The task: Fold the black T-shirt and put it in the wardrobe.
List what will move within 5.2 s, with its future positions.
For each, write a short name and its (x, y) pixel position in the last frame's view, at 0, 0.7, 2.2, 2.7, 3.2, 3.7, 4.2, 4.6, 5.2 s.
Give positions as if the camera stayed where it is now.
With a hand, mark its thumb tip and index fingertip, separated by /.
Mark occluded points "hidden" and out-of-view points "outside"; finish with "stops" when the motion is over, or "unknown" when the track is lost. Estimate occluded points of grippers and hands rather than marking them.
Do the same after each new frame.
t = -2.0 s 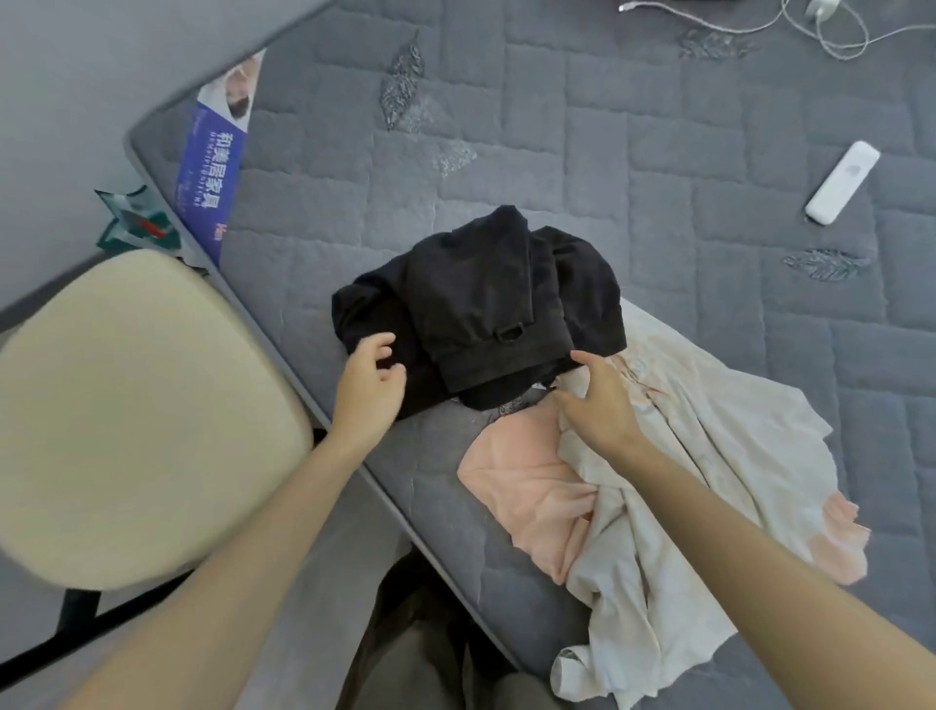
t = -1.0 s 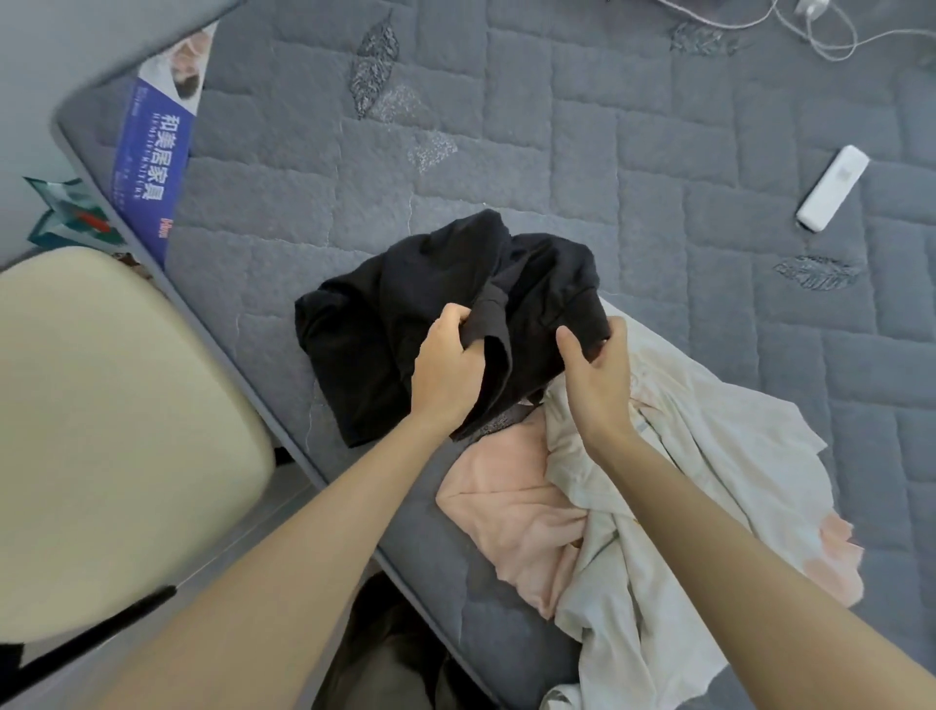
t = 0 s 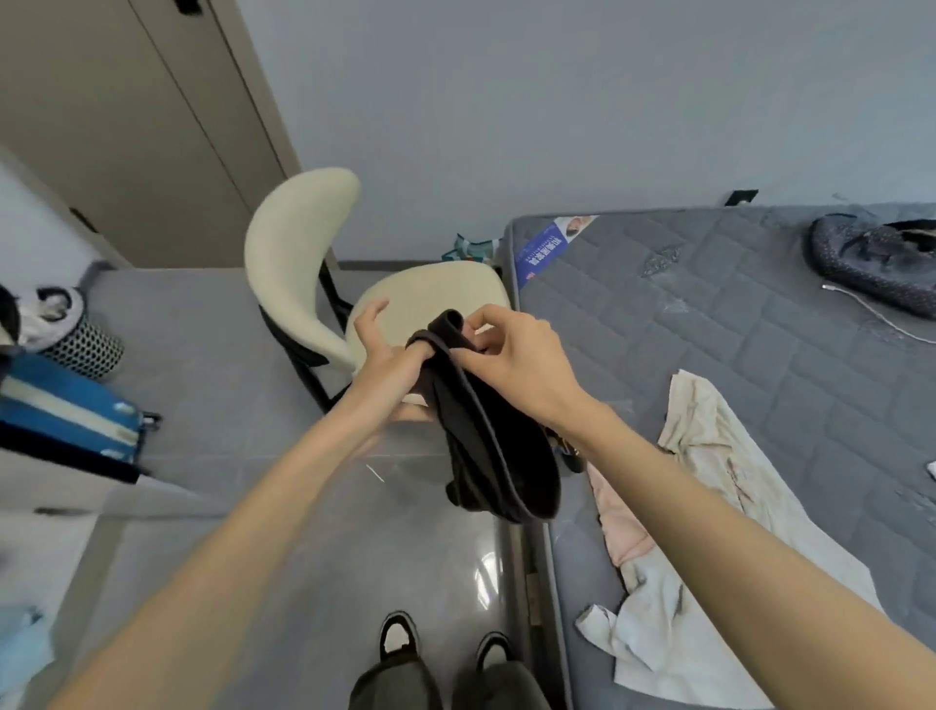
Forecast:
black garment with yellow print: (486, 432) (271, 472) (434, 260) (435, 271) (441, 299) (445, 316) (447, 323) (443, 281) (449, 309)
left hand: (436, 345)/(409, 301) (187, 371)/(209, 363) (401, 191)/(389, 192) (409, 244)/(401, 229) (412, 278)/(414, 272) (428, 284)/(428, 269) (423, 288)/(421, 278) (404, 270)/(418, 245) (438, 307)/(428, 288)
right hand: (447, 352)/(463, 346) (388, 384)/(372, 374) (476, 177)/(463, 178) (478, 223)/(465, 220) (473, 282)/(467, 269) (462, 287)/(459, 278) (468, 280)/(465, 274) (477, 264)/(472, 246) (460, 309)/(466, 290)

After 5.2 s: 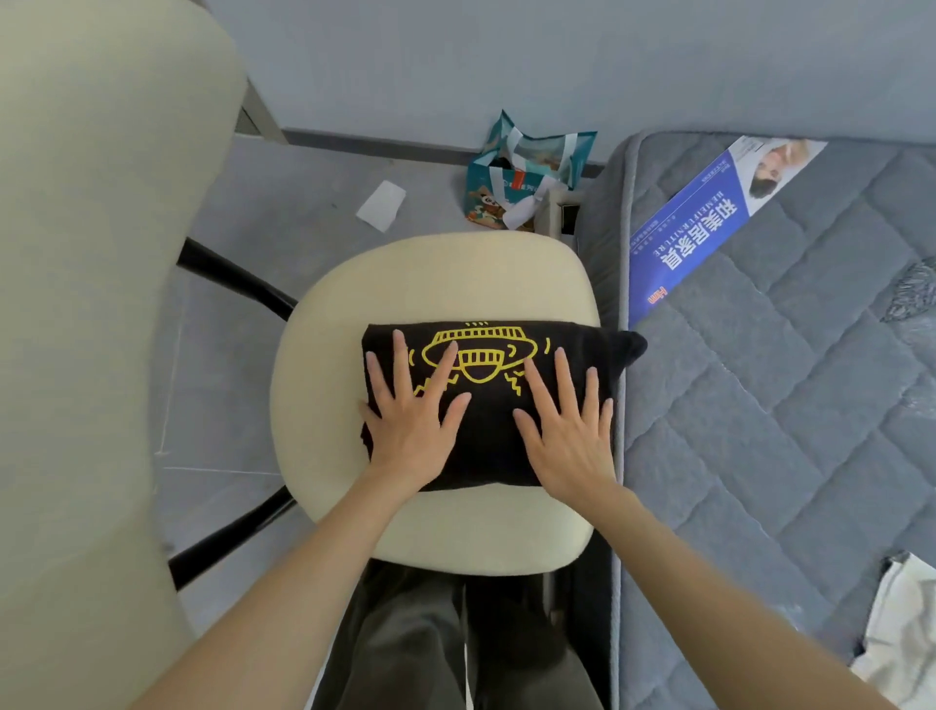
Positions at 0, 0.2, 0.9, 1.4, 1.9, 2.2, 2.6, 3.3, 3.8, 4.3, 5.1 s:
black garment with yellow print: (491, 404) (487, 404) (488, 412) (570, 586) hidden hidden hidden hidden hidden hidden hidden
left hand: (465, 393)/(448, 339) (462, 386)/(411, 329) (454, 373)/(398, 334) (516, 556)/(423, 478) unknown
right hand: (516, 408)/(531, 355) (515, 396)/(569, 342) (520, 399)/(581, 345) (637, 592)/(726, 489) unknown

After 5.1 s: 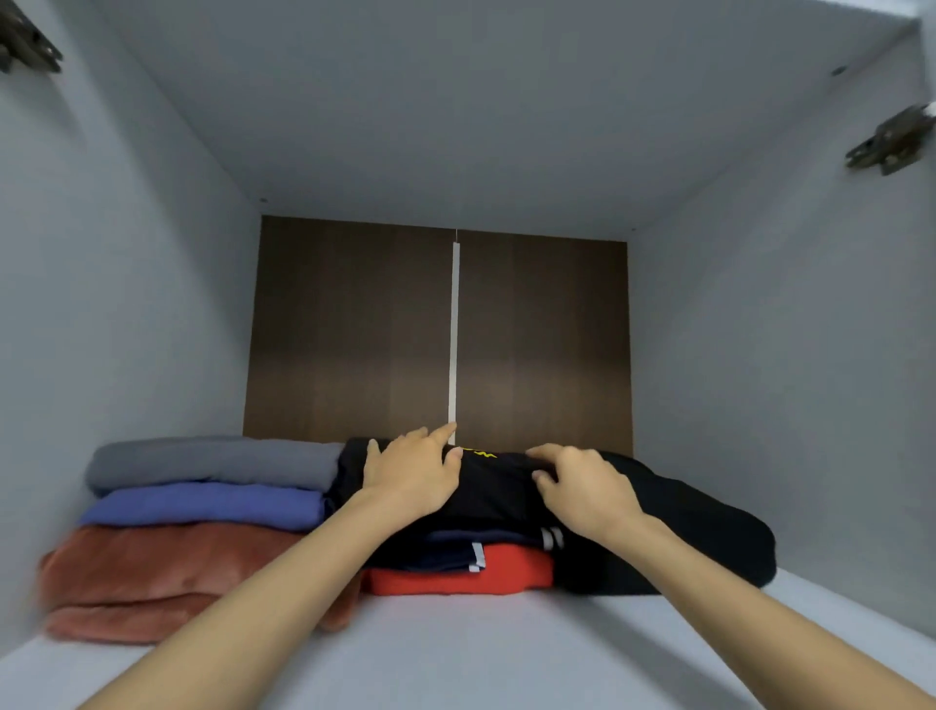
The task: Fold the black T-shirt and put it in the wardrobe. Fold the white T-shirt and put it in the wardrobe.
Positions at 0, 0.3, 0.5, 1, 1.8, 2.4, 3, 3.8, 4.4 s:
black garment with yellow print: (475, 486) (450, 497) (450, 497) (450, 497) hidden hidden hidden hidden hidden
left hand: (455, 444)/(450, 414) (554, 491)/(547, 437) (760, 679)/(711, 543) unknown
right hand: (538, 468)/(523, 446) (679, 524)/(648, 501) (878, 683)/(817, 636) unknown

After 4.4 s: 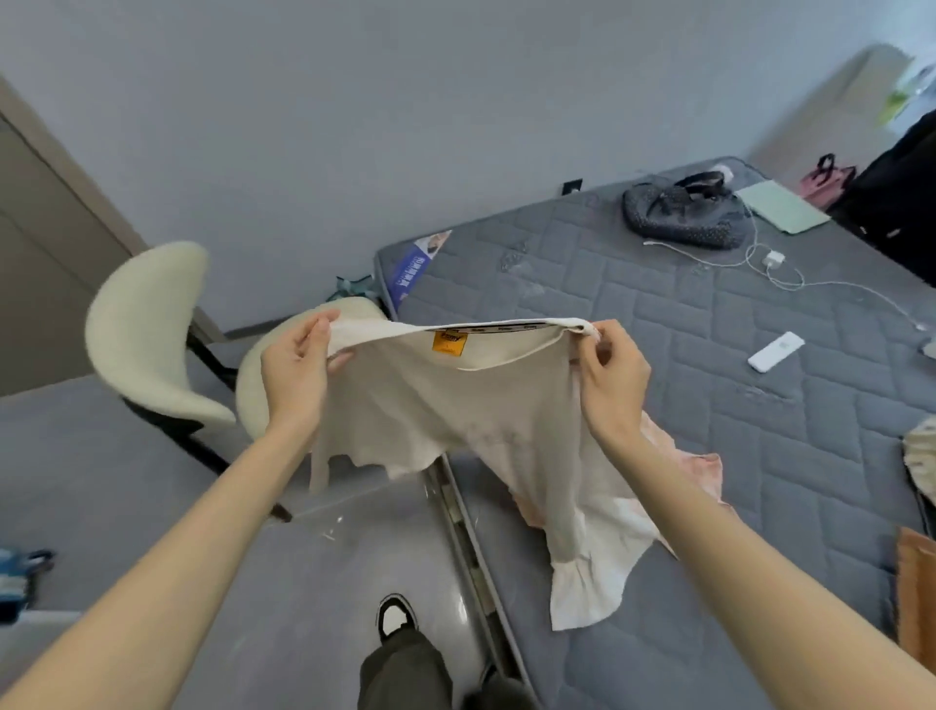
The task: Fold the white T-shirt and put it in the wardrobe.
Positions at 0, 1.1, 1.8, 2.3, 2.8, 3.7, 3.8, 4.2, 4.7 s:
white T-shirt: (490, 410) (274, 344) (363, 271) (386, 318) (400, 339) (407, 331) (407, 333) (406, 342) (401, 342)
left hand: (323, 324)/(336, 312) (134, 233)/(158, 219) (294, 220)/(302, 217) (343, 314)/(347, 301) (410, 321)/(419, 311) (452, 340)/(458, 330) (443, 350)/(450, 340) (379, 366)/(376, 355) (342, 377)/(344, 382)
right hand: (588, 334)/(578, 348) (421, 219)/(405, 219) (423, 210)/(419, 216) (436, 304)/(443, 298) (470, 326)/(474, 330) (509, 348)/(508, 353) (474, 356)/(478, 366) (487, 372)/(490, 372) (394, 360)/(396, 355)

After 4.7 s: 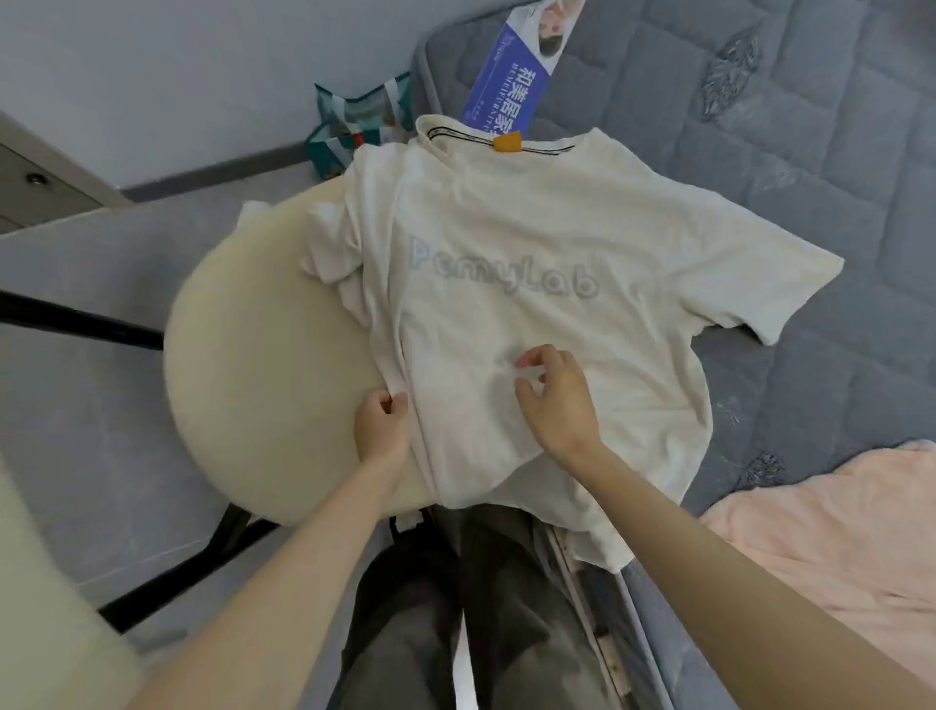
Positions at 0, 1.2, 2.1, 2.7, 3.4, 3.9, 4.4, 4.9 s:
white T-shirt: (534, 329) (445, 314) (407, 305) (466, 288) (498, 309) (521, 307) (552, 303) (591, 282)
left hand: (399, 394)/(405, 405) (299, 285)/(296, 292) (208, 291)/(208, 303) (409, 291)/(382, 292) (439, 259)/(443, 211) (640, 284)/(651, 272) (684, 345)/(694, 342) (761, 257)/(767, 246)
right hand: (521, 377)/(521, 359) (308, 234)/(304, 213) (222, 175)/(225, 186) (448, 160)/(420, 156) (546, 206)/(531, 194) (732, 365)/(732, 368) (816, 318)/(822, 328) (748, 346)/(769, 360)

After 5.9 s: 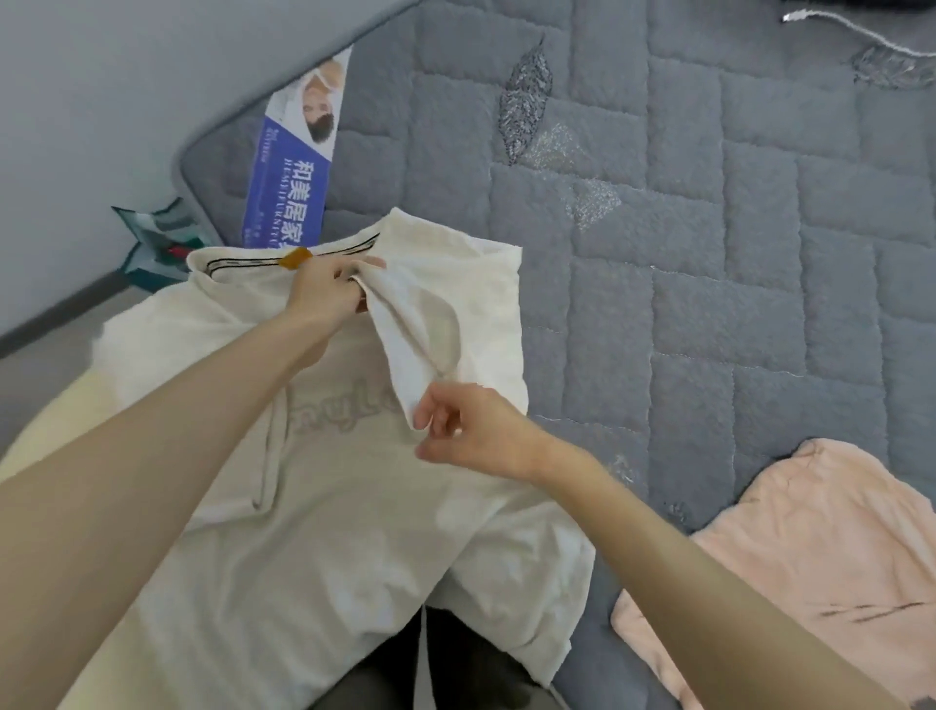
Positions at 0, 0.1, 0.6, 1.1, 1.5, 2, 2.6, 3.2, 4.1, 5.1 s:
white T-shirt: (358, 461) (346, 466) (341, 474) (329, 466) (332, 469) (334, 466) (325, 448) (317, 440) (315, 529) (359, 518)
left hand: (359, 285)/(384, 263) (316, 297)/(327, 273) (405, 402)/(402, 405) (395, 470)/(361, 478) (344, 428)/(329, 430) (248, 343)/(249, 313) (246, 320)/(182, 254) (203, 278)/(162, 275) (170, 515)/(180, 454) (251, 421)/(236, 374)
right hand: (419, 450)/(417, 430) (385, 467)/(370, 440) (444, 422)/(446, 419) (505, 456)/(478, 451) (442, 380)/(422, 347) (369, 320)/(344, 278) (395, 279)/(398, 212) (408, 252)/(410, 242) (421, 403)/(425, 383) (430, 389)/(420, 336)

